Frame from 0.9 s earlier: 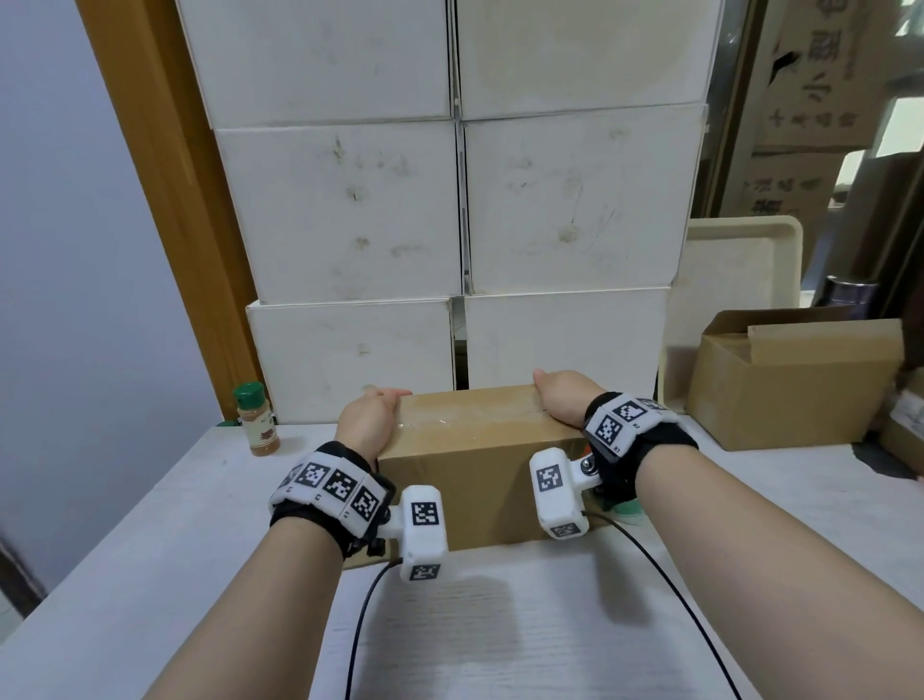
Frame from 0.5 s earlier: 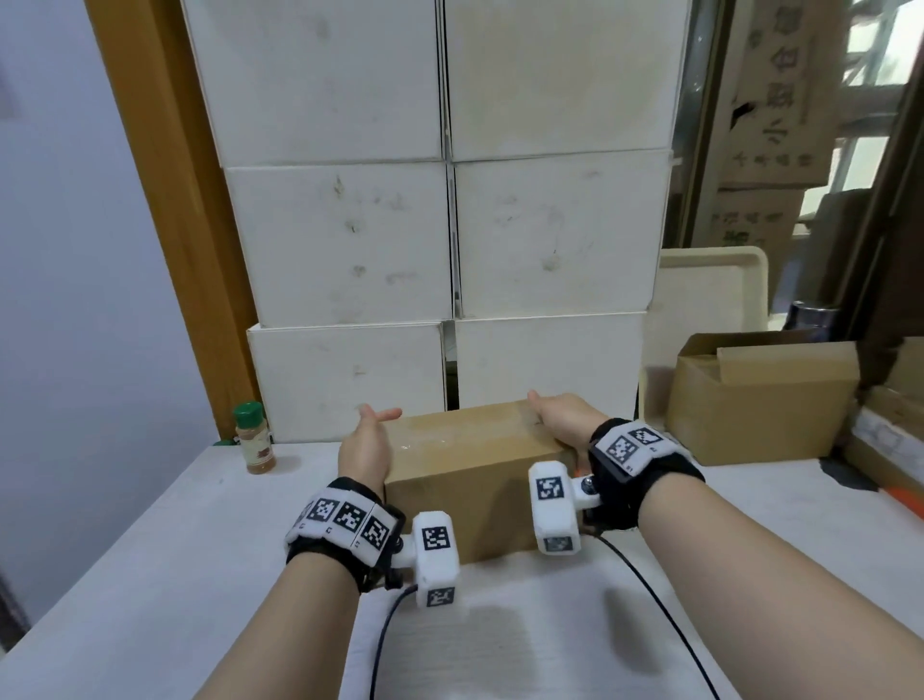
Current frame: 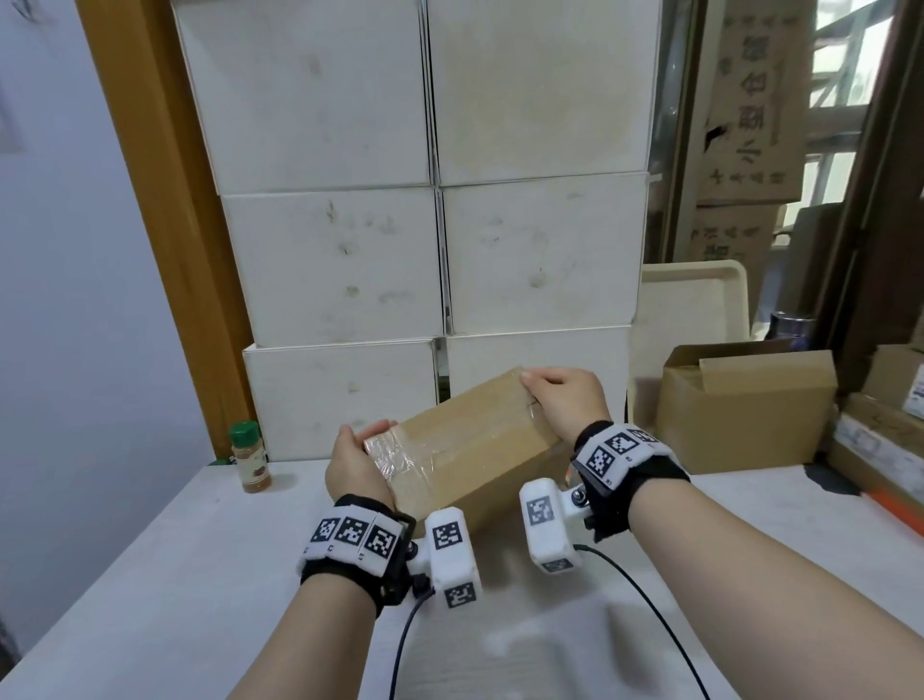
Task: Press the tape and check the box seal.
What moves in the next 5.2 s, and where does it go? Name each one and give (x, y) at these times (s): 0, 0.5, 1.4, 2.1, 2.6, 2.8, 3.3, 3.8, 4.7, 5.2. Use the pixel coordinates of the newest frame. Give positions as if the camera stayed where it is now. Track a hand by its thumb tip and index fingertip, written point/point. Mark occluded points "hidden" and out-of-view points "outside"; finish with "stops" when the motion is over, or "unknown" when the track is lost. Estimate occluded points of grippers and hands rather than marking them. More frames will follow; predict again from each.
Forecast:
small taped brown cardboard box: (465, 455) (467, 425) (486, 419) (484, 405) (466, 399) (469, 420) (476, 454) (486, 468) (493, 467) (493, 481)
left hand: (347, 428)/(396, 422) (396, 457)/(402, 456) (441, 476)/(462, 455) (433, 448)/(455, 440) (391, 408)/(405, 414) (376, 380)/(380, 403) (374, 377)/(385, 404) (387, 419)/(382, 423) (394, 434)/(408, 438) (399, 427)/(404, 432)
right hand: (524, 371)/(519, 374) (493, 322)/(474, 316) (506, 328)/(472, 326) (513, 306)/(505, 326) (564, 333)/(553, 384) (550, 358)/(550, 414) (546, 392)/(557, 455) (574, 399)/(567, 440) (552, 414)/(570, 407) (529, 359)/(520, 347)

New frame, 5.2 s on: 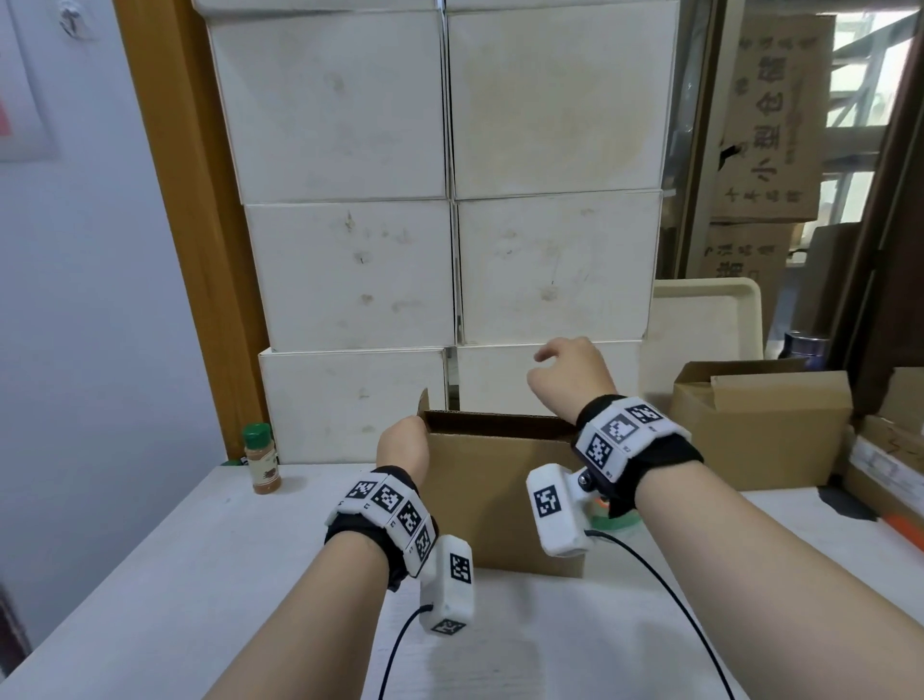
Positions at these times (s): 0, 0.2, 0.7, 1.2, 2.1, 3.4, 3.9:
small taped brown cardboard box: (500, 491) (490, 493) (484, 474) (486, 473) (502, 478) (491, 469) (490, 470)
left hand: (408, 434)/(412, 439) (401, 438)/(415, 434) (415, 432)/(434, 400) (417, 432)/(437, 404) (402, 422)/(423, 423) (427, 420)/(424, 394) (421, 413)/(420, 394)
right hand: (538, 371)/(530, 358) (494, 398)/(479, 410) (484, 409)/(473, 394) (466, 428)/(478, 379) (577, 397)/(583, 413) (544, 427)/(525, 409) (545, 421)/(527, 412)

